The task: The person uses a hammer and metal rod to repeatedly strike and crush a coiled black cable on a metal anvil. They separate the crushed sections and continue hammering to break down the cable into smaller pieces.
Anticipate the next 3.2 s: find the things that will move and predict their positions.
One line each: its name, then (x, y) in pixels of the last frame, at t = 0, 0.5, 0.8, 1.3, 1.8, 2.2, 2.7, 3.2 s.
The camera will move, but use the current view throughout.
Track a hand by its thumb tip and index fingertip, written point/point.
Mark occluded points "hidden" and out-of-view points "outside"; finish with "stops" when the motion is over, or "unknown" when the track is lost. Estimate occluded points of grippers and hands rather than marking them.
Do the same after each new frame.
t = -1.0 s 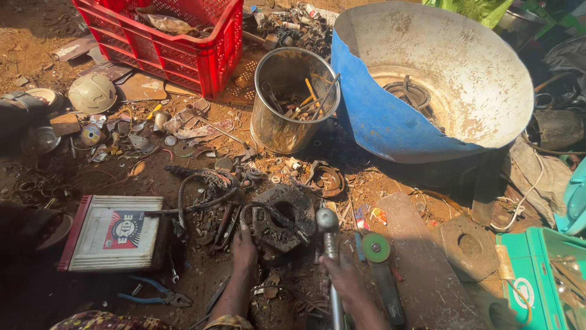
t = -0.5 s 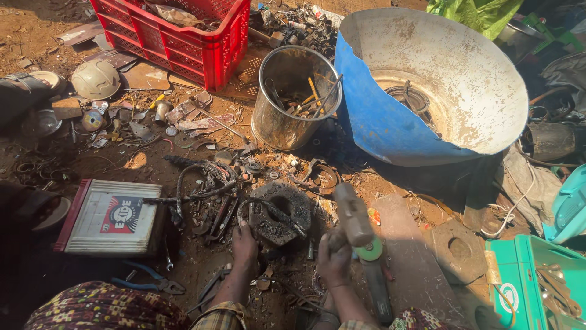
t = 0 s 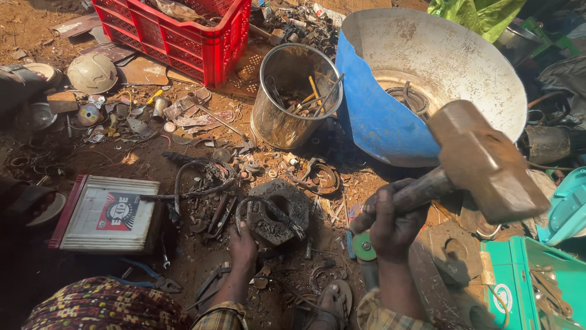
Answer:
metal-handled sledge hammer: (449, 176) (334, 209) (519, 184) (364, 190) (302, 240) (444, 135) (299, 228) (399, 207)
curved black cable piece: (268, 204) (265, 204) (272, 208) (272, 204) (272, 206) (274, 209) (271, 212) (290, 223)
left hand: (241, 222)/(232, 226) (242, 227)/(235, 227) (247, 228)/(239, 227) (250, 228)/(246, 229) (250, 229)/(242, 229) (252, 232)/(242, 232) (253, 235)/(251, 233) (264, 238)/(263, 239)
right hand: (381, 196)/(391, 191) (317, 237)/(323, 232) (398, 177)/(410, 177) (337, 226)/(344, 223) (300, 261)/(311, 246) (374, 192)/(381, 189) (292, 262)/(299, 252) (341, 223)/(348, 221)

